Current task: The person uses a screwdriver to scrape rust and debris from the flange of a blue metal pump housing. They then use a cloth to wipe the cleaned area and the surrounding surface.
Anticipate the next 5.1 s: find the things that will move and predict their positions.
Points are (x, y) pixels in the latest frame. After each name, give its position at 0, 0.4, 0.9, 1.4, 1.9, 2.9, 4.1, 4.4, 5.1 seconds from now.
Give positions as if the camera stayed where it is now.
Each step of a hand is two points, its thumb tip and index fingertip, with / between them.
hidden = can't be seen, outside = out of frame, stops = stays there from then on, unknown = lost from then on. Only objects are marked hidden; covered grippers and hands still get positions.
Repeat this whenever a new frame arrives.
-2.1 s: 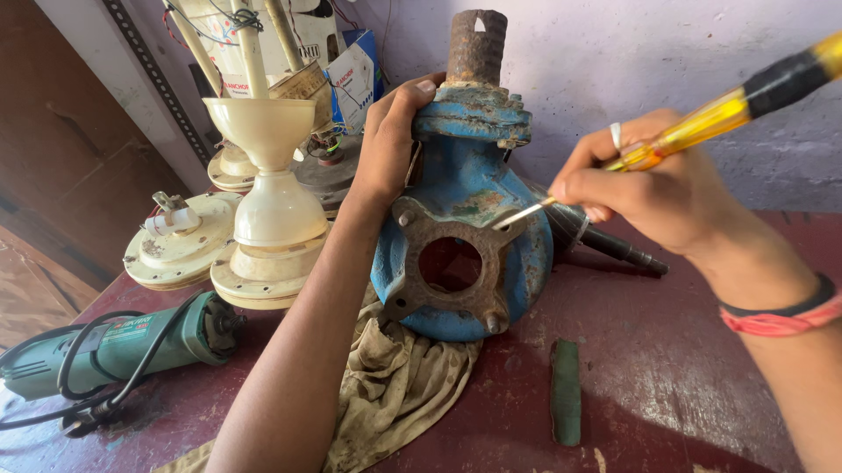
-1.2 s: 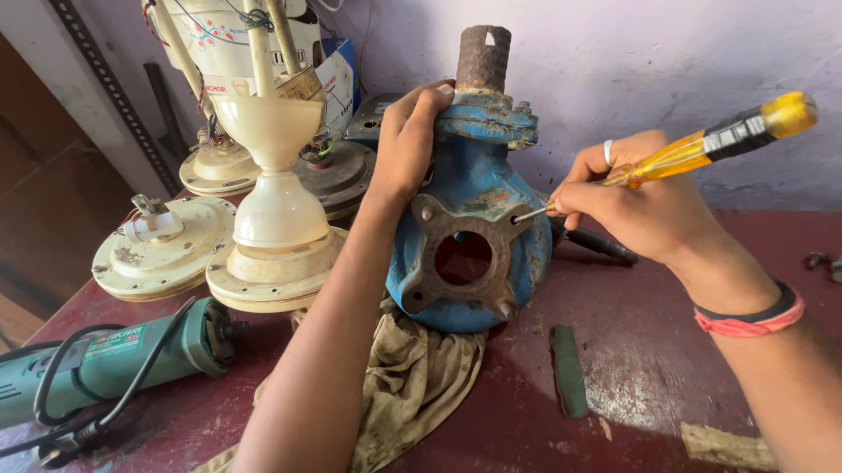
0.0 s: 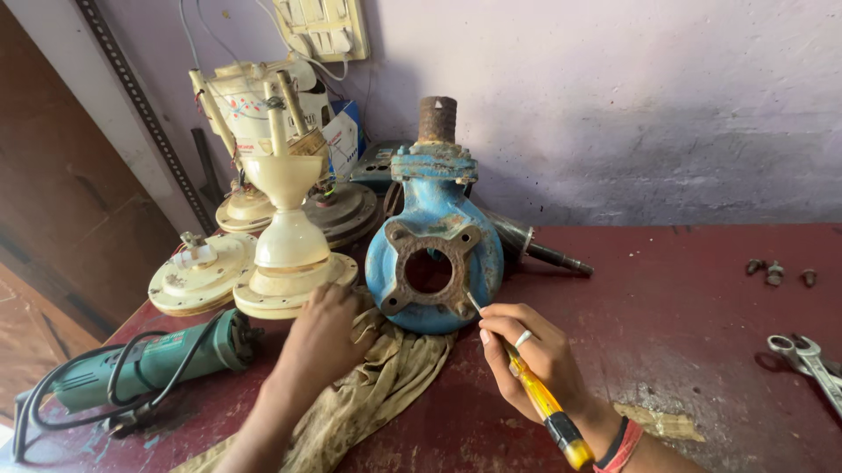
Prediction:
yellow-handled screwdriver: (530, 381) (535, 332) (482, 93) (439, 86) (446, 90) (431, 90) (447, 111) (425, 110) (465, 91)
blue metal pump housing: (434, 234) (434, 234) (438, 223) (440, 229) (433, 241) (417, 241) (414, 238) (409, 239) (380, 232)
stained beige cloth: (368, 381) (375, 376) (369, 380) (368, 391) (366, 413) (385, 438) (406, 431) (410, 426) (406, 433)
left hand: (373, 330)/(357, 311) (378, 295)/(361, 266) (403, 321)/(362, 271) (394, 332)/(373, 323) (370, 360)/(376, 354) (391, 398)/(401, 384) (409, 373)/(412, 366) stops
right hand: (486, 332)/(485, 325) (509, 273)/(506, 257) (433, 89)/(476, 86) (419, 107)/(435, 109) (415, 115)/(430, 108) (408, 116)/(422, 118) (424, 114)/(433, 114) (423, 115)/(422, 114) (451, 68)/(461, 70)

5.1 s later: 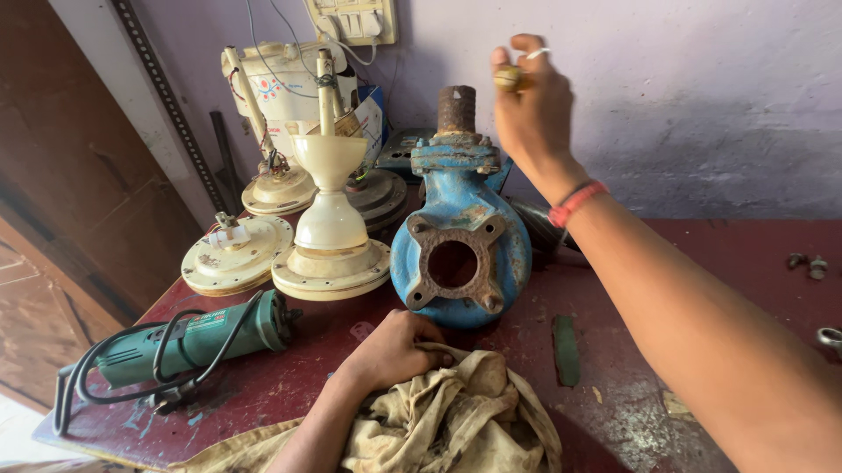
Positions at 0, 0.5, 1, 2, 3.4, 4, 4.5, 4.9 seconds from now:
yellow-handled screwdriver: (513, 80) (595, 212) (562, 224) (551, 272) (556, 245) (537, 254) (550, 221) (580, 180)
blue metal pump housing: (459, 226) (459, 226) (459, 226) (459, 226) (452, 182) (452, 187) (437, 182) (439, 182)
stained beige cloth: (441, 418) (456, 335) (477, 321) (453, 329) (460, 334) (462, 334) (465, 326) (463, 327)
left hand: (445, 361)/(446, 351) (439, 249)/(454, 225) (496, 234)/(500, 208) (426, 256)/(462, 260) (484, 238)/(470, 220) (478, 237)/(475, 226) (475, 227)/(468, 213) (470, 231)/(460, 220)
right hand: (502, 56)/(509, 59) (553, 179)/(544, 195) (529, 212)/(528, 209) (532, 295)/(531, 293) (519, 250)/(513, 240) (506, 254)/(502, 246) (510, 214)/(509, 220) (537, 185)/(529, 195)

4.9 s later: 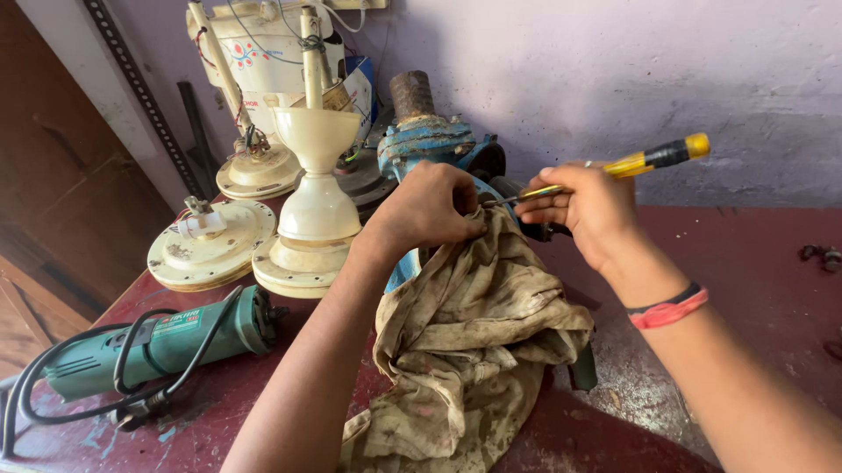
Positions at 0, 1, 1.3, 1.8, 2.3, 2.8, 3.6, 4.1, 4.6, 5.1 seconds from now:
yellow-handled screwdriver: (608, 171) (623, 160) (617, 172) (538, 211) (540, 221) (629, 182) (741, 334) stops
blue metal pump housing: (441, 171) (441, 183) (462, 219) stops
stained beige cloth: (467, 335) (475, 345) (472, 343) (460, 352) (223, 367) (269, 398) (505, 443) (654, 387) (646, 360) (438, 411)
left hand: (475, 227)/(463, 213) (457, 269)/(455, 257) (449, 272)/(451, 261) (364, 302)/(379, 291) (119, 111)/(64, 66) (389, 407)/(363, 331) outside (584, 316)/(569, 302) (514, 346)/(505, 307) (418, 371)/(418, 351)
right hand: (550, 175)/(541, 186) (571, 158)/(564, 178) (558, 164)/(550, 181) (507, 219)/(523, 209) (519, 240)/(540, 230) (602, 206)/(612, 211) (643, 358)/(597, 330) (762, 352)/(718, 275) (629, 349)/(665, 304) outside/(398, 465)

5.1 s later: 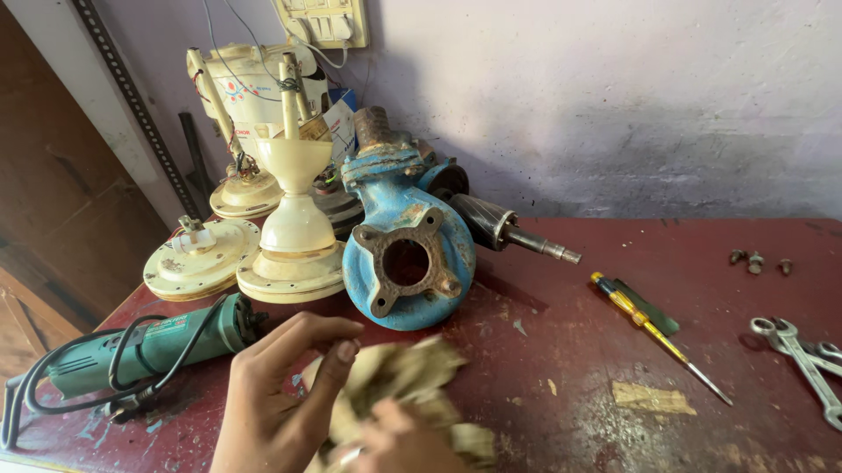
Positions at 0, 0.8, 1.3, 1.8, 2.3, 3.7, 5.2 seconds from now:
blue metal pump housing: (403, 226) (403, 226) (403, 226) (403, 226) (403, 226) (414, 232) (561, 318)
stained beige cloth: (395, 401) (365, 400) (316, 391) (312, 377) (320, 372) (300, 376) (300, 376)
left hand: (349, 349)/(352, 334) (239, 369)/(237, 352) (298, 387)/(295, 376) (305, 390)/(299, 372) (256, 372)/(240, 349) (368, 148)/(387, 159) (497, 274)/(514, 235)
right hand: (346, 467)/(352, 445) (354, 422)/(360, 386) (307, 429)/(312, 380) (308, 420)/(311, 377) (284, 448)/(295, 366) (444, 205)/(465, 221) (757, 288)/(783, 260)

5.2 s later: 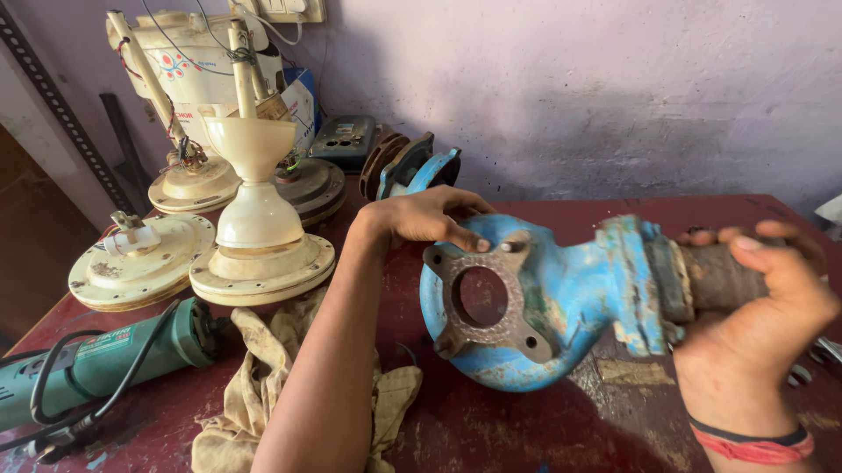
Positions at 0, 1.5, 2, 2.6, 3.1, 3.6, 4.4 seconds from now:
yellow-handled screwdriver: (631, 296) (631, 296) (631, 296) (634, 325) (772, 211) (486, 161) (410, 174)
blue metal pump housing: (553, 300) (513, 325) (503, 327) (503, 327) (506, 327) (493, 322) (510, 333)
left hand: (484, 258)/(496, 217) (443, 287)/(444, 271) (442, 252)/(449, 222) (442, 265)/(462, 247) (458, 267)/(478, 251) (460, 237)/(472, 241) (460, 235)/(470, 237)
right hand: (747, 258)/(770, 229) (653, 275)/(644, 273) (734, 237)/(728, 240) (642, 327)/(663, 334) (737, 263)/(734, 257) (460, 217)/(455, 207) (411, 234)/(410, 226)

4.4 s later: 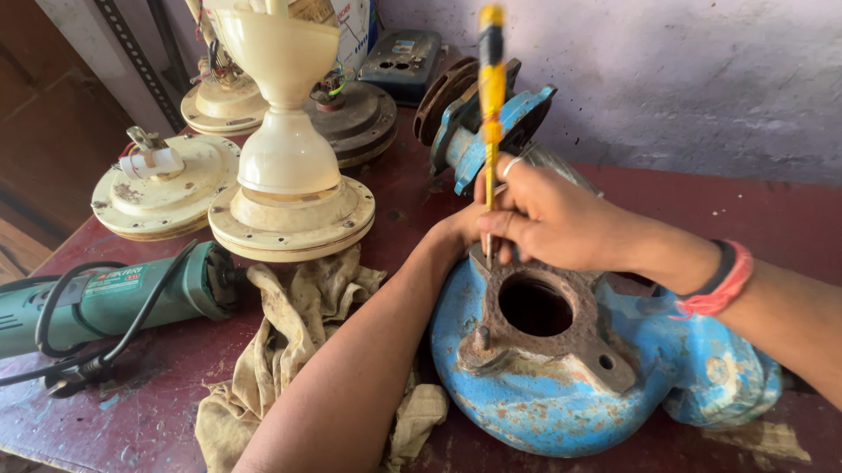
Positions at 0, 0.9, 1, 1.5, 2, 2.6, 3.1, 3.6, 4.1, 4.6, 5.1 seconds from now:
yellow-handled screwdriver: (492, 134) (483, 146) (481, 147) (487, 145) (497, 141) (510, 140) (514, 137) (519, 132) (521, 130) (514, 133) (515, 129)
left hand: (530, 217)/(541, 220) (508, 271)/(542, 215) (523, 237)/(536, 222) (522, 230)/(535, 210) (533, 219)/(538, 218) (535, 234)/(549, 220) (543, 233)/(553, 219) (547, 216)/(554, 219) (545, 213)/(548, 226) (543, 226)/(557, 224) (558, 230)/(559, 225)
right hand: (478, 219)/(478, 207) (474, 237)/(476, 220) (473, 235)/(475, 219) (478, 240)/(479, 225) (485, 234)/(486, 216) (497, 230)/(494, 210) (499, 229)/(497, 209) (508, 217)/(507, 201) (515, 216)/(516, 204) stops

